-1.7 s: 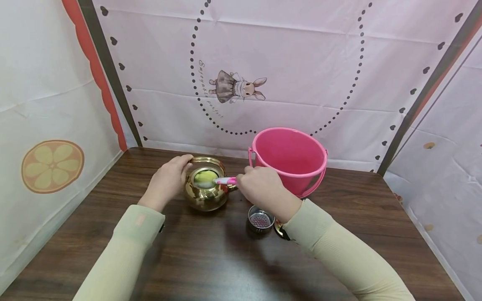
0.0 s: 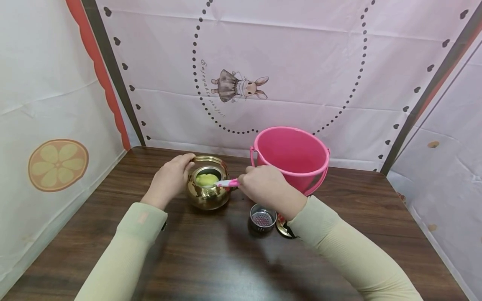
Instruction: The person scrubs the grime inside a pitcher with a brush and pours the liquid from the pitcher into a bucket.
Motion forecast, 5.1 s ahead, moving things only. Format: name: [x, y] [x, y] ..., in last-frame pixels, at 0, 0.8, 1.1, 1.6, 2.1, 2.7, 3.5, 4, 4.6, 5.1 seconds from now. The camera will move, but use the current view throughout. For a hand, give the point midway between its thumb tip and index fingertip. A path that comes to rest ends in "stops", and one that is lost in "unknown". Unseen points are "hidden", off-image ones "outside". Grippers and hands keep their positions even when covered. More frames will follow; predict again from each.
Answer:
right hand: [234, 184] [240, 181] [241, 181] [239, 181] [234, 182] [234, 181] [237, 180] [237, 180] [235, 176] [242, 178]

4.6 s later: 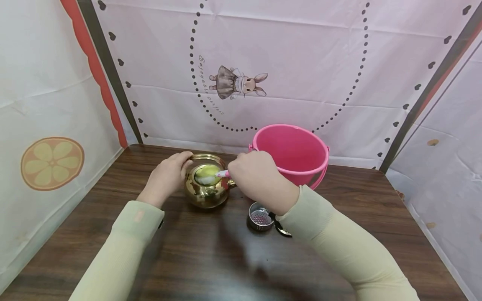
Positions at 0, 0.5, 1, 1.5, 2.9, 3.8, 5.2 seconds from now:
yellow sponge brush with pink handle: [220, 174] [223, 173] [230, 182] [237, 188] [239, 202] [244, 197] [277, 188]
right hand: [234, 175] [241, 177] [250, 192] [256, 202] [257, 222] [264, 222] [287, 216]

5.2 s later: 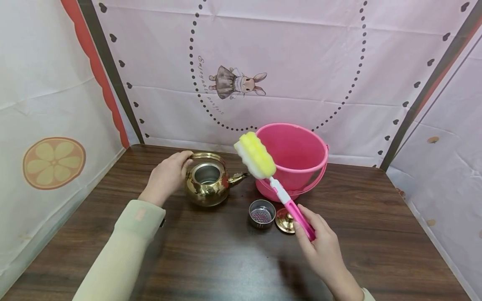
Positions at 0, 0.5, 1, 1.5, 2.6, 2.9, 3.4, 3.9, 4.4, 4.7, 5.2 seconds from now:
yellow sponge brush with pink handle: [276, 186] [293, 178] [309, 178] [330, 179] [355, 187] [356, 193] [349, 198] [342, 205] [338, 211] [335, 212] [333, 218]
right hand: [286, 214] [299, 211] [311, 210] [328, 211] [352, 217] [353, 221] [348, 225] [344, 229] [340, 232] [339, 234] [333, 243]

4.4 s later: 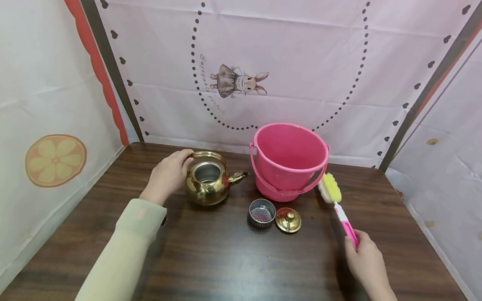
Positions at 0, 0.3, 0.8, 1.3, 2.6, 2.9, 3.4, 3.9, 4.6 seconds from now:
yellow sponge brush with pink handle: [339, 211] [336, 212] [333, 218] stops
right hand: [340, 232] [338, 234] [333, 242] [331, 248] [316, 226] [308, 221] [296, 214] [288, 212] [274, 207]

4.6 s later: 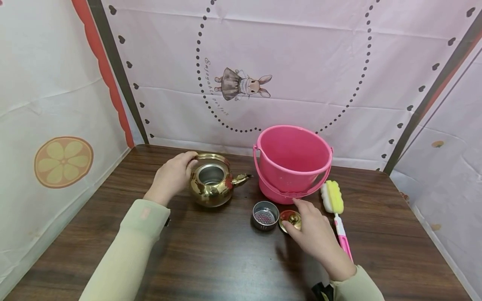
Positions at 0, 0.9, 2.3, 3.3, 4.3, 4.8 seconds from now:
right hand: [277, 209] [259, 199] [233, 179] [218, 166] [213, 162] [214, 163]

